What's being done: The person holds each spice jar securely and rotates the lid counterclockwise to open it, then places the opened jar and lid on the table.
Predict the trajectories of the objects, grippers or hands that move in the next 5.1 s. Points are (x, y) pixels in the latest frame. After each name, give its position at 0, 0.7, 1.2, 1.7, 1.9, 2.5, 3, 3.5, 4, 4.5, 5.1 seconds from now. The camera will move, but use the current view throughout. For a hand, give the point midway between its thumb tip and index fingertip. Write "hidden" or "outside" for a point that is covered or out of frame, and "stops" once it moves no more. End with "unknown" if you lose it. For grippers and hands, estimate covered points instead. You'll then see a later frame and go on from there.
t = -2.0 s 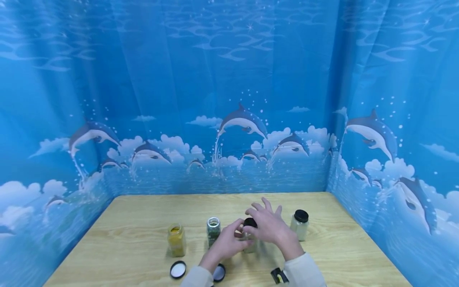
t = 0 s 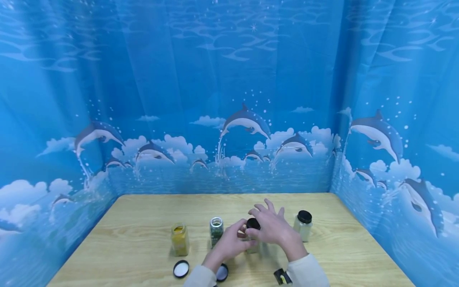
black jar lid: (253, 224) (253, 224) (253, 224) (252, 221) (256, 219) (262, 222) (262, 234) (253, 258) (249, 264) (247, 265) (249, 268)
left hand: (255, 237) (256, 235) (255, 237) (255, 234) (254, 233) (252, 229) (243, 224) (241, 223) stops
right hand: (247, 224) (250, 228) (251, 228) (250, 224) (253, 223) (255, 226) (257, 242) (251, 263) (246, 270) (245, 271) (253, 273)

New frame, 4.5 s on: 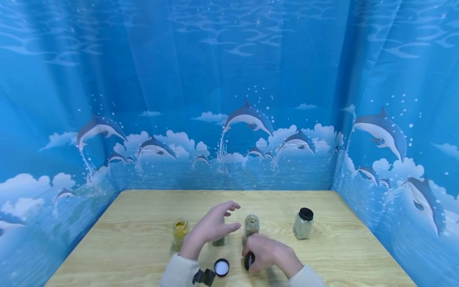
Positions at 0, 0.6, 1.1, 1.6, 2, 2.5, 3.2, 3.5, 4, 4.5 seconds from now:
jar of white spice with black lid: (303, 223) (303, 223) (303, 223) (303, 223) (303, 223) (304, 224) (301, 225) (298, 228) (294, 232) (290, 233)
left hand: (241, 218) (241, 217) (242, 217) (259, 217) (289, 221) (299, 222) (299, 227) (296, 229) (292, 234) (287, 237)
right hand: (246, 267) (254, 269) (250, 264) (281, 228) (305, 214) (309, 213) (307, 214) (303, 216) (295, 219) (287, 224)

